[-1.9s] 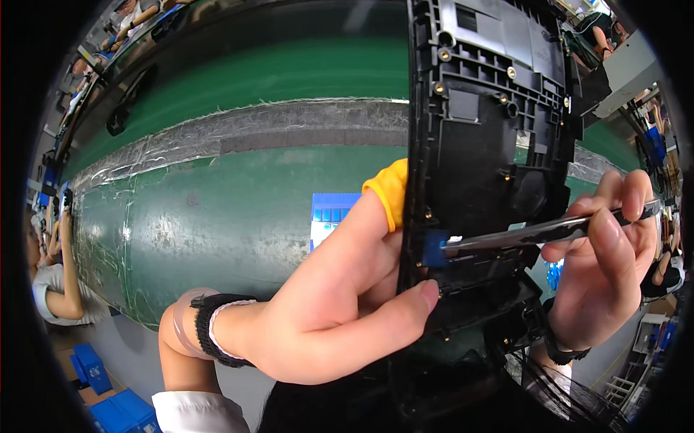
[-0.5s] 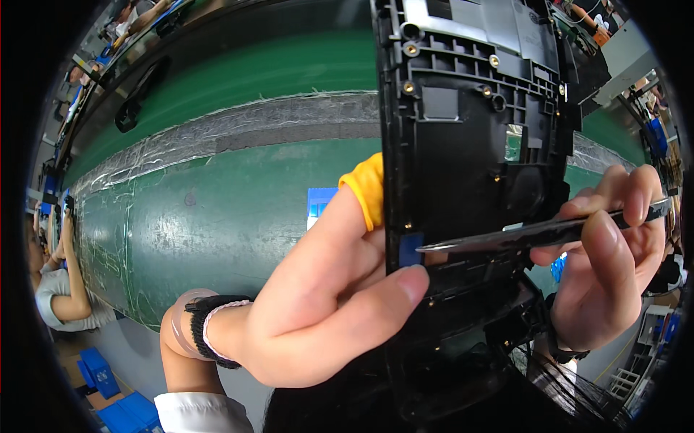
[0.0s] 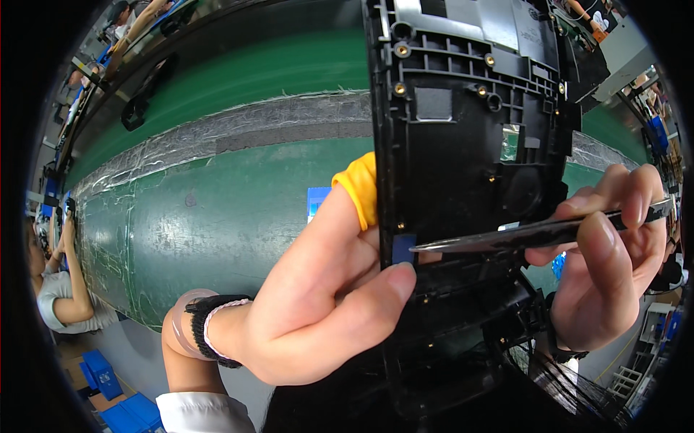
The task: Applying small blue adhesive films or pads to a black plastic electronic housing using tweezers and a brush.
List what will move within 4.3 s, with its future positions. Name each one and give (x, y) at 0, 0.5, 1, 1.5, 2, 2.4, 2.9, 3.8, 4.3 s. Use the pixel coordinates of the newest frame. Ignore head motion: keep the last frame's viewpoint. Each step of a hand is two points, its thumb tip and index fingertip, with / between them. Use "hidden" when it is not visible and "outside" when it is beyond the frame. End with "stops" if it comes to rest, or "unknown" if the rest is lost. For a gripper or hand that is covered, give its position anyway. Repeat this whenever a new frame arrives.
metal tweezers: (544, 233) (592, 188) (568, 211) (559, 212) (604, 239) (519, 320) (532, 285) (603, 271) (596, 242)
black plastic housing: (468, 184) (464, 177) (485, 172) (467, 179) (352, 117) (305, 133) (294, 149) (330, 4) (112, 105)
small blue adhesive film: (403, 249) (400, 236) (419, 224) (400, 226) (404, 206) (419, 231) (432, 246) hidden hidden
left hand: (409, 289)/(411, 152) (404, 282)/(423, 138) (400, 245)/(421, 150) (378, 229)/(396, 160) (371, 245)/(356, 69) (390, 283)/(378, 158) (393, 300)/(416, 205) outside/(312, 1) (265, 34)/(237, 27)
right hand: (595, 228)/(618, 204) (655, 205)/(647, 153) (603, 219)/(620, 165) (580, 222)/(604, 178) (646, 263)/(666, 237) (533, 385)/(588, 402) (598, 326)/(638, 317) (598, 275)/(605, 269) (597, 244)/(609, 233)

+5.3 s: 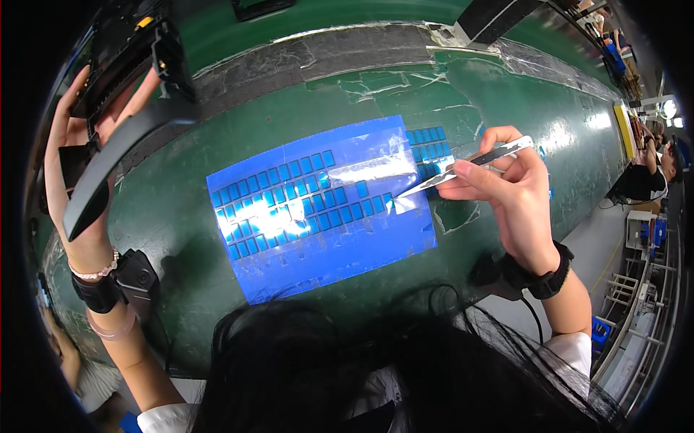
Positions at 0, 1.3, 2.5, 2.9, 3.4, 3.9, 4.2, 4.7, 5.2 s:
metal tweezers: (466, 166) (521, 137) (503, 134) (540, 40) (476, 77) (437, 49) (452, 34) (342, 174) (479, 85)
black plastic housing: (125, 92) hidden (401, 100) (389, 86) (402, 73) (384, 70) (278, 62) (196, 87) (187, 102)
small blue adhesive film: (388, 200) (273, 195) (259, 188) (265, 157) (293, 144) (274, 137) (227, 123) (250, 131) (261, 72)
right hand: (471, 165)/(484, 146) (625, 113)/(641, 62) (586, 123)/(616, 72) unknown

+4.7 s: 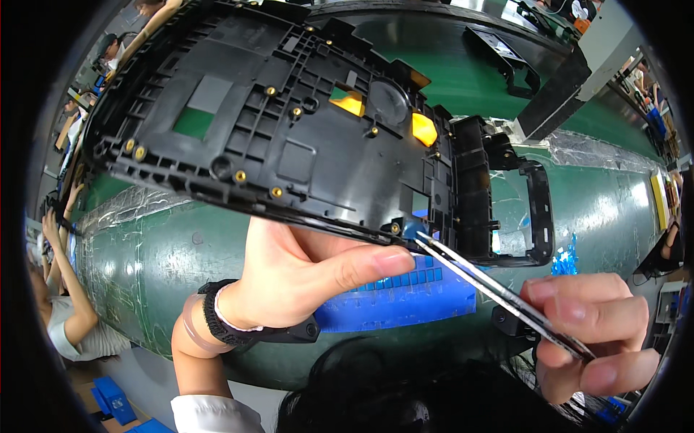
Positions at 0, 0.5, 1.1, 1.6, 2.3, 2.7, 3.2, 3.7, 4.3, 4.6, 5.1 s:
metal tweezers: (504, 297) (580, 250) (599, 271) (578, 245) (496, 261) (492, 256) (533, 236) (500, 243) (508, 240) (497, 245) (502, 242)
black plastic housing: (320, 141) (307, 151) (275, 39) (120, 164) stops
black plastic housing: hidden hidden hidden (205, 94) (203, 101) (273, 134) (391, 192) (413, 201) (409, 208) (400, 212) (405, 212)
small blue adhesive film: (413, 228) (471, 215) hidden hidden hidden hidden hidden hidden hidden hidden hidden
small blue adhesive film: hidden hidden hidden (433, 284) (433, 284) (428, 275) (416, 253) (384, 253) (389, 252) (377, 253) (381, 247)
left hand: (400, 264)/(386, 176) (394, 299)/(364, 181) (279, 29)/(254, 37) (220, 83)/(191, 76) (192, 120)/(194, 92) (227, 127)/(275, 108) (367, 268)/(363, 125) (375, 320)/(358, 158) (374, 323)/(360, 155) (352, 285)/(366, 154) (358, 291)/(367, 164)
right hand: (531, 349)/(596, 369) (631, 284)/(659, 273) (594, 271)/(604, 260) (578, 247)/(595, 238) (496, 264)/(518, 244) (497, 255)/(514, 239) (589, 227)/(614, 170) (557, 242)/(604, 202) (561, 234)/(603, 204) (545, 243)/(590, 209) (561, 246)/(600, 216)

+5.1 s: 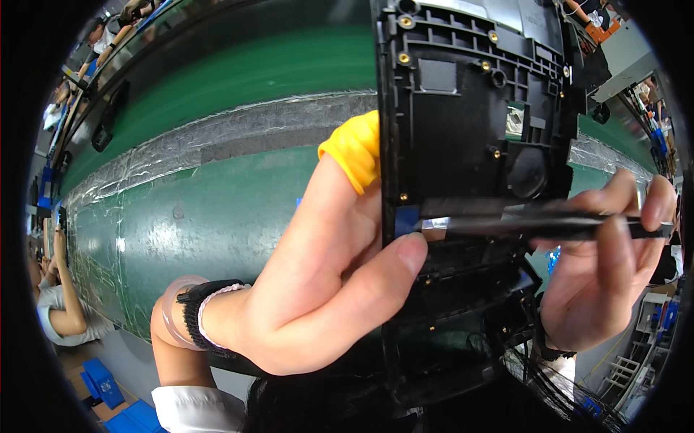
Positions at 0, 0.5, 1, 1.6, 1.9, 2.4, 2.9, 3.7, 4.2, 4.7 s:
metal tweezers: (553, 222) (548, 215) (557, 210) (523, 304) (524, 304) (652, 252) (600, 276) (531, 240) (497, 244) (593, 257)
black plastic housing: (474, 173) (470, 183) (503, 181) (322, 77) (323, 91) (331, 54) (255, 12) hidden hidden hidden
black plastic housing: hidden hidden hidden hidden hidden hidden hidden (126, 113) (141, 42) (370, 133)
small blue adhesive film: (407, 220) (407, 218) (407, 216) (404, 190) (424, 209) (611, 182) hidden hidden hidden hidden
small blue adhesive film: hidden hidden hidden hidden hidden hidden hidden (416, 266) (423, 262) (509, 294)
left hand: (419, 269)/(416, 116) (374, 230)/(398, 93) (387, 221)/(416, 121) (384, 223)/(347, 73) (394, 250)/(393, 147) (359, 174)/(338, 57) (266, 2)/(243, 0) (126, 87)/(116, 91) (114, 52)/(151, 22) (300, 105)/(338, 67)
right hand: (612, 229)/(642, 205) (592, 221)/(614, 165) (596, 211)/(624, 166) (539, 363)/(612, 388) (541, 365)/(607, 393) (659, 277)/(680, 277) (596, 276)/(606, 267) (541, 244)/(557, 225) (502, 245)/(522, 229) (635, 242)/(646, 187)

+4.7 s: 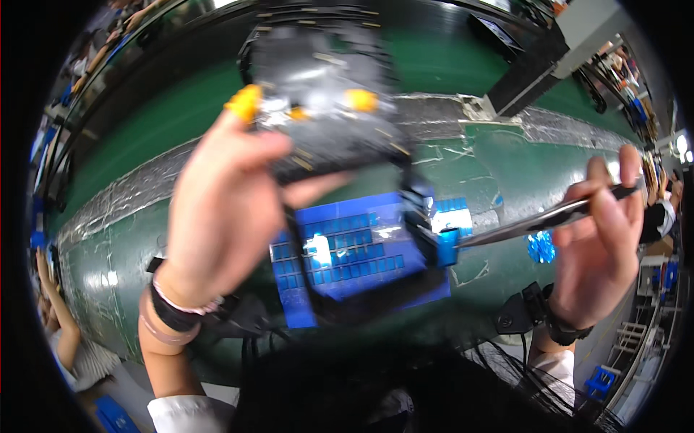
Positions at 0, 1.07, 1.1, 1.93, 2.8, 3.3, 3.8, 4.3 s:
metal tweezers: (551, 218) (513, 215) (512, 215) (513, 218) (507, 218) (522, 178) (516, 215) (506, 208)
black plastic housing: (331, 135) (448, 177) (447, 178) hidden (440, 185) (431, 178) (448, 186) (448, 176)
small blue adhesive film: (448, 247) (375, 238) (374, 238) (368, 245) (366, 241) (366, 230) stops
left hand: (272, 121)/(301, 82) (379, 318)/(389, 149) (379, 319)/(389, 150) unknown
right hand: (591, 198)/(598, 147) (580, 198)/(604, 175) (578, 199)/(604, 175) (573, 203)/(601, 172) (563, 204)/(590, 175) (611, 203)/(616, 157) (573, 209)/(581, 130) (540, 209)/(568, 142)

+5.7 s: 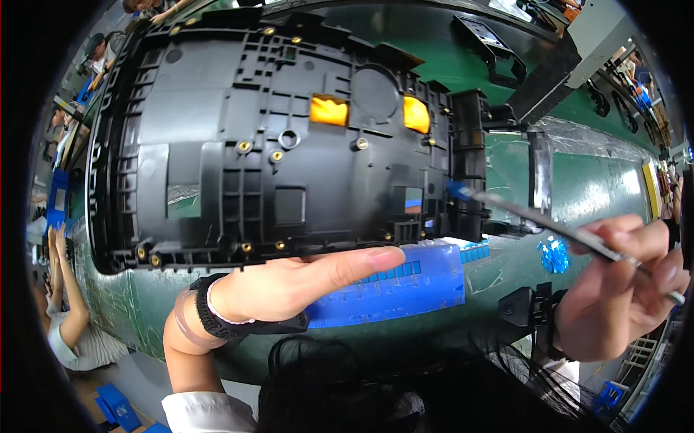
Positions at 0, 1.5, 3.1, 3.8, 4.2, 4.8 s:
metal tweezers: (575, 238) (544, 233) (521, 248) (519, 225) (514, 228) (510, 225)
black plastic housing: (309, 152) (81, 170) stops
black plastic housing: hidden (134, 121) (281, 125) (424, 196) (420, 201) (405, 204)
small blue adhesive film: hidden hidden (427, 275) (380, 256) (383, 257) (378, 252)
left hand: (378, 245)/(382, 185) (123, 112)/(122, 112) (221, 127)/(252, 93) (359, 314)/(356, 162) (367, 330)/(355, 172) (345, 307)/(351, 150)
right hand: (615, 277)/(651, 262) (544, 242)/(561, 226) (545, 241)/(566, 210) (582, 206)/(598, 138) (578, 209)/(591, 145) (573, 204)/(597, 162)

